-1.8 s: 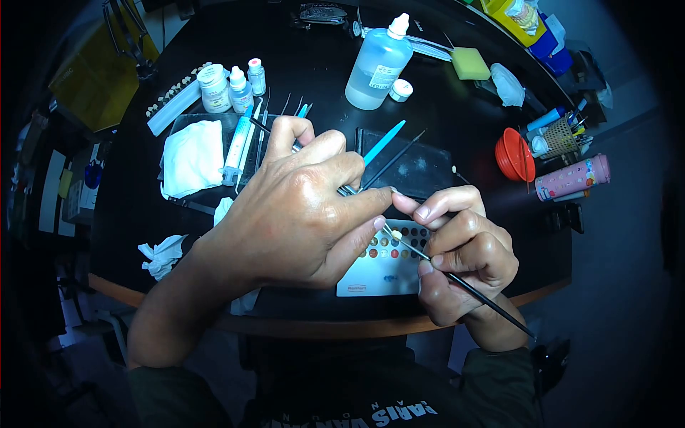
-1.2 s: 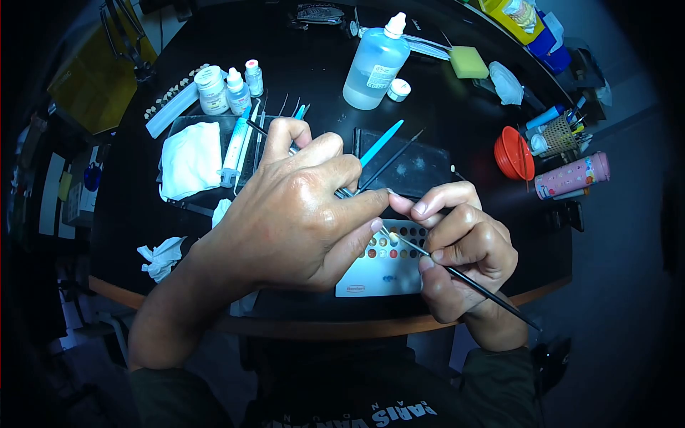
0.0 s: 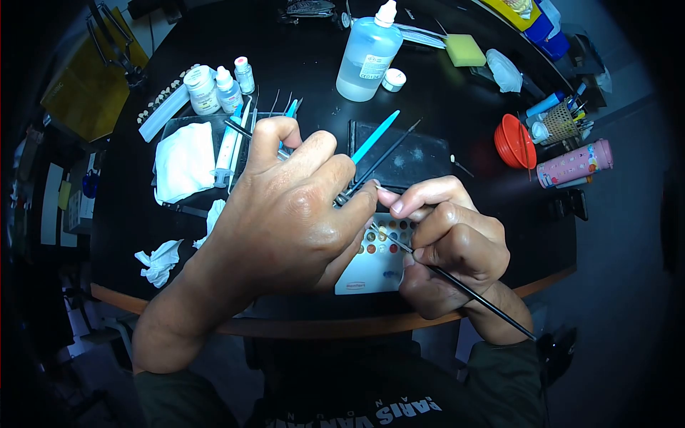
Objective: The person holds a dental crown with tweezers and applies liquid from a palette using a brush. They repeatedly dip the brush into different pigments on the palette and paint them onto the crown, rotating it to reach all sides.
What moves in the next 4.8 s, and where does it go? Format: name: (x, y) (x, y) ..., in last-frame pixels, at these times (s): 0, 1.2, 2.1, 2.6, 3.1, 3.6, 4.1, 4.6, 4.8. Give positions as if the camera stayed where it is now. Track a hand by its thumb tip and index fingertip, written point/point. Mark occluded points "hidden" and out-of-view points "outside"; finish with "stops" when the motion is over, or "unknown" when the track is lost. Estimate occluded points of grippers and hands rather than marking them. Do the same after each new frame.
thin black paintbrush: (458, 285) (438, 298) (444, 295) (471, 278) stops
metal locking tweezers: (338, 199) (333, 185) stops
left hand: (352, 220)/(364, 197) (358, 216)/(373, 192) (360, 217)/(373, 193) (359, 225)/(379, 200) stops
right hand: (408, 246)/(435, 263) (389, 278)/(402, 282) (396, 273)/(410, 277) (421, 253)/(444, 264) stops

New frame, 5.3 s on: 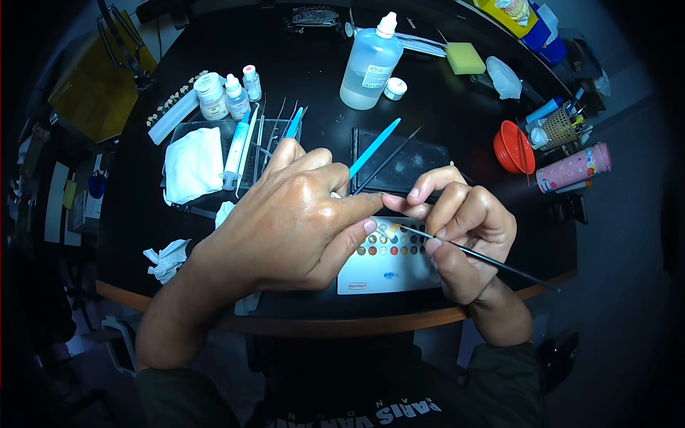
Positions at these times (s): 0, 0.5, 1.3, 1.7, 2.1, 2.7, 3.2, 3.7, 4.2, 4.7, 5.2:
thin black paintbrush: (477, 256) (478, 249) (472, 259) (472, 260) (471, 263) (471, 267) (470, 276) (472, 279) (476, 278) stops
metal locking tweezers: (335, 197) (340, 204) (344, 207) (344, 207) (343, 209) (343, 206) (346, 201) (348, 199) stops
left hand: (355, 230)/(372, 204) (351, 235)/(376, 205) (348, 232)/(366, 212) (348, 234)/(367, 212) (346, 235)/(367, 212) (348, 233)/(372, 208) (353, 232)/(381, 202) (357, 231)/(384, 200) (360, 230)/(388, 201) (362, 232)/(388, 202) (361, 232)/(384, 206)
right hand: (429, 238)/(442, 241) (431, 234)/(440, 235) (416, 243)/(431, 248) (416, 245)/(432, 250) (416, 249)/(432, 251) (418, 250)/(434, 254) (421, 247)/(445, 259) (425, 250)/(450, 260) (430, 252)/(454, 263) (432, 257)/(450, 261) (434, 258)/(451, 259)

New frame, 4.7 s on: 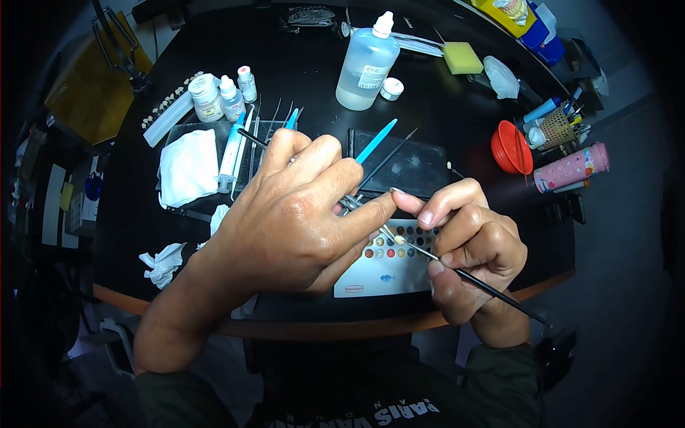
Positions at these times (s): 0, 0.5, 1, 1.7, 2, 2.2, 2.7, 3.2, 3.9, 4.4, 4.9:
thin black paintbrush: (476, 282) (477, 283) (470, 275) (468, 277) (473, 273) (450, 247) (423, 247) (422, 249) (453, 234) (445, 269) (447, 277)
metal locking tweezers: (349, 202) (348, 202) (344, 213) (344, 213) (336, 202) (287, 148) (299, 153) (305, 158) (312, 172) (330, 194) (332, 201)
small ivory dental crown: (399, 240) (398, 240) (387, 243) (387, 243) (383, 230) (345, 176) (350, 182) (354, 187) (358, 202) (370, 227) (372, 233)
left hand: (358, 235)/(384, 205) (357, 235)/(381, 209) (348, 237)/(365, 214) (351, 235)/(366, 216) (340, 223)/(360, 197) (302, 183)/(322, 150) (303, 187)/(320, 158) (304, 190)/(322, 163) (318, 201)/(337, 170) (335, 219)/(354, 194) (334, 229)/(356, 207)
right hand: (430, 262)/(448, 264) (431, 262)/(449, 263) (419, 253)/(436, 260) (414, 256)/(433, 261) (415, 246)/(434, 251) (399, 233)/(407, 231) (375, 242)/(369, 236) (375, 242)/(369, 237) (402, 223)/(406, 216) (403, 240)/(426, 248) (401, 248)/(424, 258)

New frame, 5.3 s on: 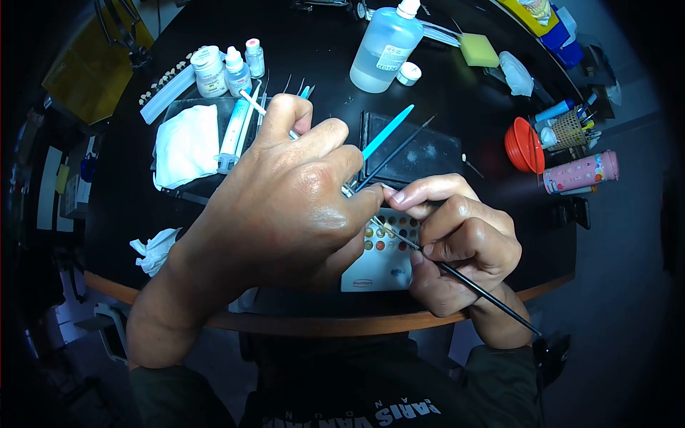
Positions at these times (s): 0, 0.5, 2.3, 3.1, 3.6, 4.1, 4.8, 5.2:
thin black paintbrush: (463, 279) (462, 281) hidden (455, 251) (466, 274) stops
metal locking tweezers: (346, 190) (347, 192) (221, 99) (285, 128) (297, 146) stops
small ivory dental crown: (386, 228) (386, 228) hidden (373, 207) (383, 232) stops
left hand: (348, 222)/(365, 201) (345, 222)/(362, 201) (319, 179)/(333, 150) (330, 203)/(350, 181) (346, 230)/(337, 219) (345, 232)/(333, 223) (345, 230)/(336, 220) (347, 229)/(341, 217)

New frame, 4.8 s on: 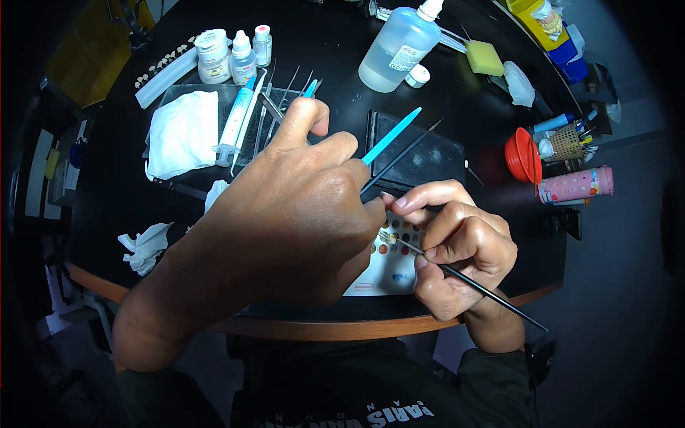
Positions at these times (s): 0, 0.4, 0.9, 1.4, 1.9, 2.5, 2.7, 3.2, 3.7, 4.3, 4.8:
thin black paintbrush: (471, 282) (470, 286) (470, 286) (469, 288) (472, 288) (470, 289) (470, 288) (484, 281) (486, 284) (478, 288) (479, 290)
metal locking tweezers: (307, 142) (307, 141) (307, 140) (308, 142) (310, 137) (310, 139) (310, 139) (365, 194) (365, 193) (361, 206) (362, 205)
small ivory dental crown: (391, 238) (390, 237) (391, 237) (390, 239) (394, 238) (394, 238) (394, 238) (404, 237) (407, 238) (398, 244) (398, 245)
left hand: (351, 232)/(343, 222) (353, 232)/(349, 219) (355, 230)/(356, 217) (353, 230)/(354, 217) (366, 226)/(362, 214) (366, 222)/(360, 215) (367, 223)/(364, 215) (374, 221)/(383, 208) (372, 224)/(386, 208) (360, 237)/(357, 224) (360, 237)/(360, 225)
right hand: (420, 253)/(435, 260) (418, 255)/(436, 263) (420, 253)/(438, 263) (419, 256)/(437, 264) (421, 258)/(442, 264) (420, 258)/(444, 267) (421, 256)/(444, 265) (435, 254)/(451, 260) (438, 256)/(457, 264) (426, 259)/(445, 267) (428, 262)/(446, 268)

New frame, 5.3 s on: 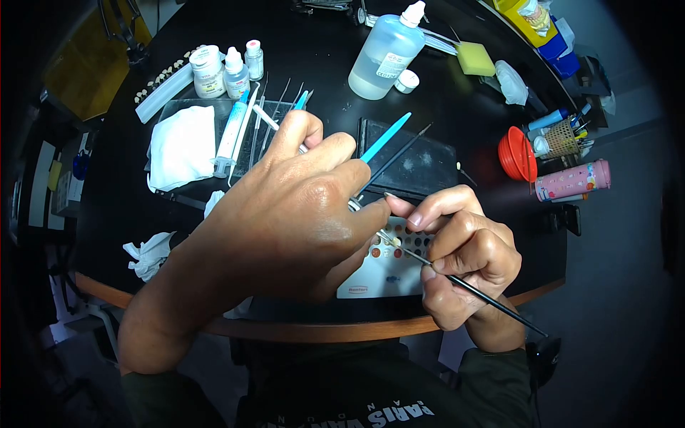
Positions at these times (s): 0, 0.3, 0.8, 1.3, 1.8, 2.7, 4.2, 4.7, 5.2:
left hand: (357, 234)/(368, 219) (365, 226)/(385, 211) (363, 228)/(388, 210) (371, 220)/(398, 207) (372, 221)/(396, 208) (367, 231)/(399, 209) (365, 235)/(382, 216) (361, 230)/(352, 227) (360, 228)/(347, 228)
right hand: (427, 263)/(449, 272) (433, 258)/(455, 271) (437, 259)/(458, 272) (441, 252)/(463, 267) (438, 257)/(458, 269) (439, 260)/(453, 269) (440, 264)/(465, 273) (426, 261)/(447, 273) (417, 260)/(437, 270)

